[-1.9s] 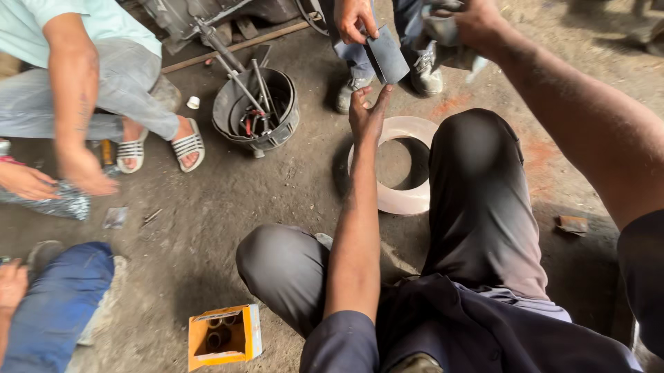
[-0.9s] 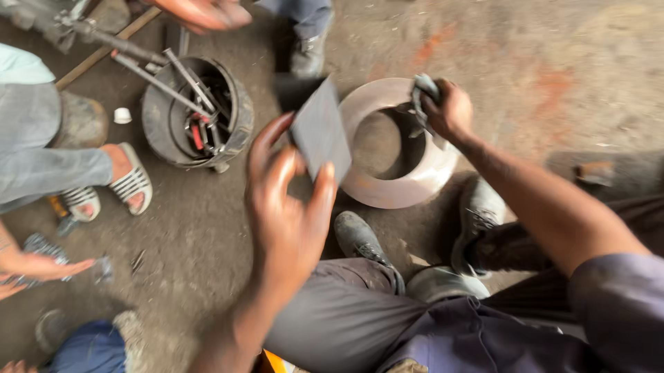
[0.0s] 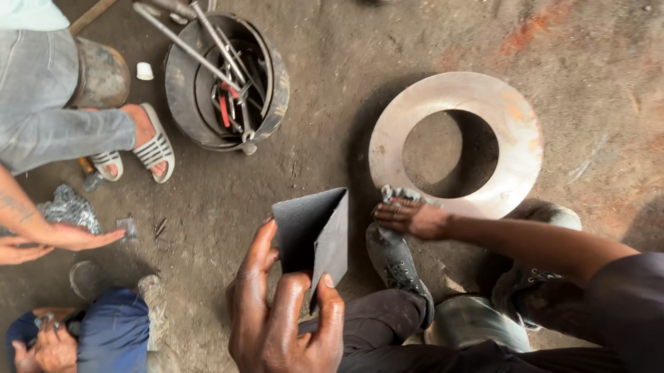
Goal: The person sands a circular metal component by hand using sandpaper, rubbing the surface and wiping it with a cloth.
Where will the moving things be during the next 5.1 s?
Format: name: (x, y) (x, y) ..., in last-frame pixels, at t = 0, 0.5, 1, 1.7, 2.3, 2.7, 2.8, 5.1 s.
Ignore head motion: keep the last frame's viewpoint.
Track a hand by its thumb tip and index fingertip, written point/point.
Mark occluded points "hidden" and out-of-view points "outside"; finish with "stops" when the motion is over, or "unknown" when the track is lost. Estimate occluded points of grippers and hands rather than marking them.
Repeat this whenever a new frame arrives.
folded grey sandpaper: (315, 233) (322, 242) (363, 210) (327, 222) (431, 232) (503, 245) (517, 238) (587, 142)
pale patterned cloth rag: (399, 202) (450, 90) (420, 208) (413, 212) (616, 162) (646, 168) outside outside
left hand: (326, 277)/(310, 285) (332, 272)/(312, 276) (364, 258)/(349, 264) (333, 265)/(320, 270) (419, 268)/(405, 268) (479, 257)/(481, 235) (497, 234)/(506, 208) (414, 161)/(393, 167)
right hand: (396, 232)/(373, 219) (455, 109)/(458, 79) (430, 234)/(424, 209) (426, 240)/(420, 222) outside/(661, 177) outside/(652, 148) (624, 123)/(565, 117) (622, 116)/(633, 107)

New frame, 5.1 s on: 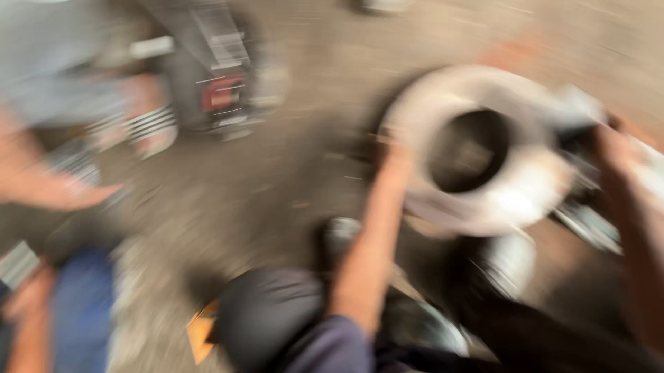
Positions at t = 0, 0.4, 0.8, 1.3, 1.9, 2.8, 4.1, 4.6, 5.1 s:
folded grey sandpaper: (576, 130) (592, 155) (564, 170) (561, 175) (584, 146) (587, 155) (588, 140) (582, 129) (583, 126)
left hand: (403, 125)/(383, 129) (474, 178)/(447, 134) (481, 202)/(449, 140) (480, 205)/(447, 145) (488, 219)/(464, 146) (486, 220)/(464, 147) (486, 219)/(463, 148) (485, 219)/(463, 147) (482, 223)/(462, 151)
right hand: (614, 106)/(629, 99) (605, 188)/(616, 160) (550, 195)/(561, 167) (552, 200)/(556, 169) (584, 176)/(583, 145) (573, 180)/(577, 152) (584, 172)/(581, 145) (580, 164)/(574, 133) (578, 152)/(576, 129)

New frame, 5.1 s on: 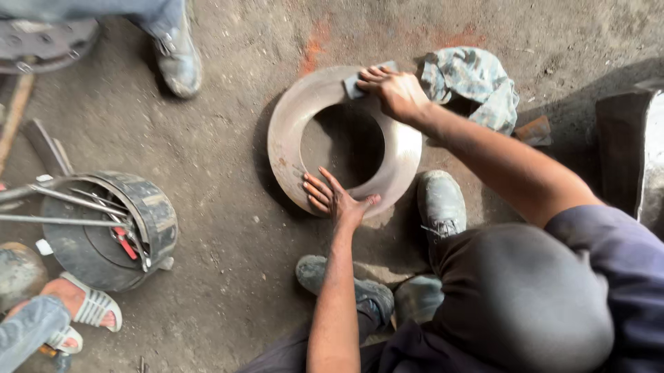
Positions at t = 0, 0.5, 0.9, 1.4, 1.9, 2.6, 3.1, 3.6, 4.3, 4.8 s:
folded grey sandpaper: (366, 80) (371, 84) (379, 82) (389, 124) (389, 201) (329, 182) (204, 180) (264, 196) (294, 179) (269, 147)
left hand: (379, 195)/(316, 164) (379, 192)/(313, 162) (375, 184)/(311, 161) (300, 184)/(292, 167) (226, 211)/(243, 184) (323, 193)/(321, 175) (199, 212)/(191, 202) (259, 207)/(255, 202) (302, 192)/(292, 176) (276, 161)/(268, 145)
right hand: (381, 97)/(365, 85) (387, 106)/(370, 91) (395, 105)/(380, 91) (404, 145)/(383, 131) (409, 203)/(382, 201) (350, 194)/(335, 187) (265, 180)/(220, 185) (274, 208)/(276, 197) (320, 189)/(302, 176) (302, 160)/(284, 147)

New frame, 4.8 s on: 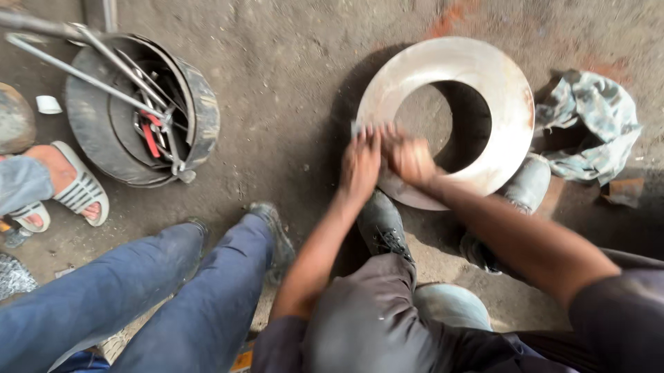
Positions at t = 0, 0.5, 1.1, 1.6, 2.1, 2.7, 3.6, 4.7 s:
folded grey sandpaper: (371, 130) (375, 91) (372, 99) (369, 95) (370, 150) (378, 113) hidden hidden
left hand: (372, 148)/(373, 128) (372, 116)/(377, 93) (370, 121)/(376, 100) (364, 119)/(368, 97) (370, 180)/(356, 156) (401, 188)/(364, 149) (383, 173)/(373, 135) (384, 167)/(373, 126)
right hand: (396, 159)/(383, 137) (397, 121)/(388, 97) (392, 131)/(384, 106) (386, 116)/(380, 105) (381, 172)/(375, 147) (397, 128)/(380, 104) (396, 108)/(379, 75) (389, 119)/(373, 89)

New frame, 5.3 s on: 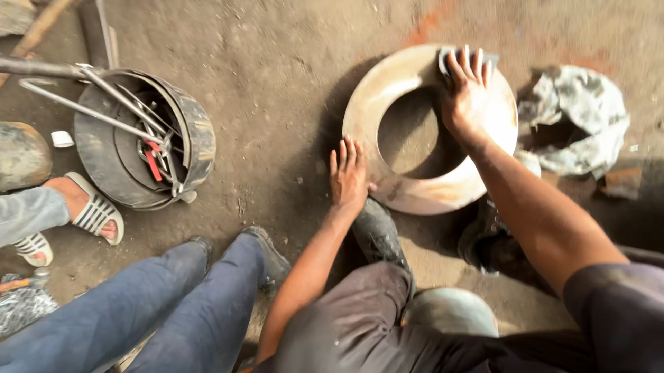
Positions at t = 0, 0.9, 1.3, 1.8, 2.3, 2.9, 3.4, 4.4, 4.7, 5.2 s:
folded grey sandpaper: (466, 61) (381, 79) (356, 116) (403, 87) (433, 65) (371, 120) (361, 127) (438, 219) (410, 197) (409, 219)
left hand: (375, 186)/(359, 141) (378, 189)/(364, 144) (379, 190)/(363, 143) (382, 186)/(347, 140) (383, 188)/(343, 142) (382, 181)/(342, 140) (356, 175)/(344, 155) (383, 183)/(381, 173) (384, 180)/(379, 163) (390, 184)/(383, 166)
right hand: (442, 90)/(444, 58) (396, 98)/(377, 75) (369, 135)/(358, 119) (410, 123)/(404, 106) (421, 98)/(414, 63) (391, 154)/(371, 123) (371, 150)/(351, 133) (444, 236)/(425, 211) (414, 220)/(403, 197) (409, 243)/(403, 215)

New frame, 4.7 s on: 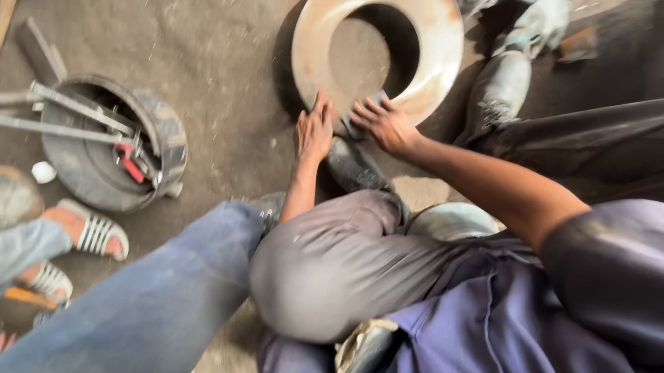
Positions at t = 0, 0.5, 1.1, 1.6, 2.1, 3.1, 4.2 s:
folded grey sandpaper: (363, 114) (372, 139) (413, 114) (427, 95) (434, 60) (432, 11) (300, 62)
left hand: (329, 104)/(321, 93) (338, 107)/(327, 96) (348, 111)/(332, 95) (364, 129)/(329, 91) (367, 132)/(329, 95) (374, 130)/(321, 82) (373, 131)/(322, 85)
right hand: (376, 136)/(357, 117) (381, 162)/(365, 137) (428, 127)/(412, 98) (430, 107)/(420, 78) (438, 80)/(430, 47) (421, 29)/outside (319, 73)/(300, 64)

